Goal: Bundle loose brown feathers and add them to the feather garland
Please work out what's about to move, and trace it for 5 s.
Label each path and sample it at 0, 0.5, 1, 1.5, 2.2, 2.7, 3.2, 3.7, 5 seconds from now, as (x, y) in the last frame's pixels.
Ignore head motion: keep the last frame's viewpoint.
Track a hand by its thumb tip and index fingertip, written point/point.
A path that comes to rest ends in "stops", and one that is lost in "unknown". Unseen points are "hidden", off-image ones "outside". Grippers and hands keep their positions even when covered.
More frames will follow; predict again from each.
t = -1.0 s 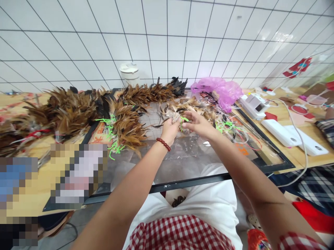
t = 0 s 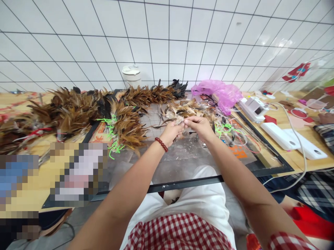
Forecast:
small bundle of brown feathers: (180, 122) (180, 122) (181, 125) (186, 132) (186, 132) (184, 132) (185, 130) (185, 131) (185, 135)
left hand: (188, 121)/(184, 127) (188, 121)/(182, 127) (190, 127)/(183, 132) (194, 139)/(186, 140) (194, 140)/(186, 140) (193, 133)/(187, 136) (195, 132)/(188, 137) (196, 134)/(191, 137) (194, 128)/(192, 133)
right hand: (184, 121)/(184, 121) (184, 122)/(185, 121) (188, 127)/(183, 125) (191, 139)/(182, 128) (190, 137)/(182, 128) (184, 130)/(183, 128) (187, 129)/(183, 126) (185, 126)/(187, 128) (189, 125)/(188, 125)

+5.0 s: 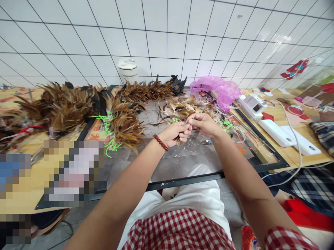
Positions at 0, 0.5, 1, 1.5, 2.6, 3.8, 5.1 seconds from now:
small bundle of brown feathers: (184, 132) (186, 128) (184, 124) (186, 124) (183, 123) (161, 119) (167, 123)
left hand: (193, 125)/(191, 130) (191, 121)/(190, 126) (185, 119)/(185, 123) (188, 122)/(187, 127) (183, 121)/(185, 126) (160, 116)/(161, 122) (163, 119)/(165, 124)
right hand: (188, 122)/(187, 122) (189, 116)/(185, 115) (190, 116)/(181, 110) (188, 119)/(182, 115) (188, 115)/(185, 113) (175, 120)/(172, 120) (170, 128)/(171, 130)

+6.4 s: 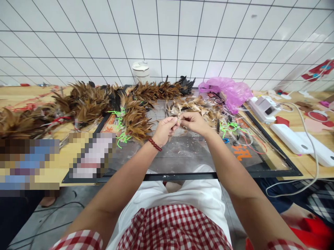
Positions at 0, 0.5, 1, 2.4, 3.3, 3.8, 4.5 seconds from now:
left hand: (178, 117)/(178, 125) (180, 120)/(178, 127) (176, 116)/(173, 118) (183, 126)/(180, 132) (180, 124)/(178, 131) (183, 126)/(180, 133) (175, 121)/(175, 122)
right hand: (180, 121)/(178, 123) (179, 115)/(178, 117) (177, 116)/(176, 117) (181, 119)/(181, 123) (181, 119)/(179, 116) (178, 124)/(179, 125) (177, 123)/(177, 124)

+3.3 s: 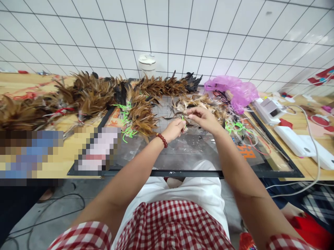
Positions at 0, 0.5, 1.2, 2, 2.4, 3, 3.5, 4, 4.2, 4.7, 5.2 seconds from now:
small bundle of brown feathers: (184, 124) (185, 123) (181, 117) (182, 113) (180, 116) (181, 115) (183, 115) (184, 116) (184, 114) (186, 115) (189, 116)
left hand: (186, 121)/(184, 128) (189, 124)/(186, 130) (183, 117)/(182, 118) (179, 113)/(181, 113) (178, 114)/(180, 114) (180, 115)/(181, 116) (182, 116)/(183, 116) (182, 116)/(183, 117) (181, 117)/(182, 117) (182, 117)/(181, 121) (190, 119)/(183, 121)
right hand: (188, 116)/(186, 113) (185, 120)/(186, 122) (185, 119)/(184, 121) (184, 113)/(180, 113) (185, 113)/(182, 114) (183, 115)/(181, 115) (193, 108)/(192, 109) (188, 114)/(186, 116) (190, 113)/(188, 114) (192, 114)/(189, 114) (194, 114)/(190, 114)

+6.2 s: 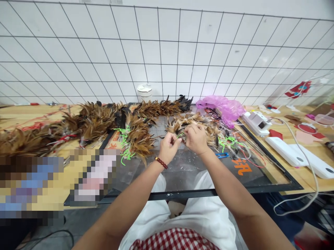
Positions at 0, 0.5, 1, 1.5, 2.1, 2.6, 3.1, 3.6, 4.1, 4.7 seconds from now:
small bundle of brown feathers: (182, 133) (178, 128) (178, 131) (175, 130) (171, 128) (172, 129) (169, 133) (118, 114) (122, 116) hidden
left hand: (180, 139)/(175, 140) (175, 138)/(173, 137) (179, 139)/(175, 142) (181, 138)/(175, 141) (177, 136)/(172, 139) (175, 137)/(173, 141) (172, 138)/(171, 141) (118, 123)/(117, 122) (121, 122)/(123, 122) (193, 147)/(199, 143)
right hand: (187, 133)/(184, 133) (184, 136)/(181, 137) (183, 138)/(179, 138) (188, 136)/(184, 135) (183, 136)/(181, 135) (185, 138)/(182, 136) (186, 138)/(181, 134) (183, 137)/(179, 136) (185, 135)/(181, 133) (184, 134)/(181, 131)

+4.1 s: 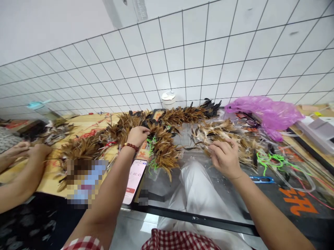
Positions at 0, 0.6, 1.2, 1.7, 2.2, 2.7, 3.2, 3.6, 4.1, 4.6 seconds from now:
left hand: (149, 133)/(151, 133) (226, 171)/(234, 167) (194, 146)/(192, 138) (191, 145)/(187, 139) stops
right hand: (214, 151)/(209, 149) (212, 148)/(209, 145) (199, 140)/(198, 137) (204, 133)/(204, 133) (203, 127)/(205, 129) (222, 127)/(223, 120) (203, 129)/(206, 130) (207, 129)/(205, 128) (208, 124)/(206, 122) (202, 122)/(200, 122)

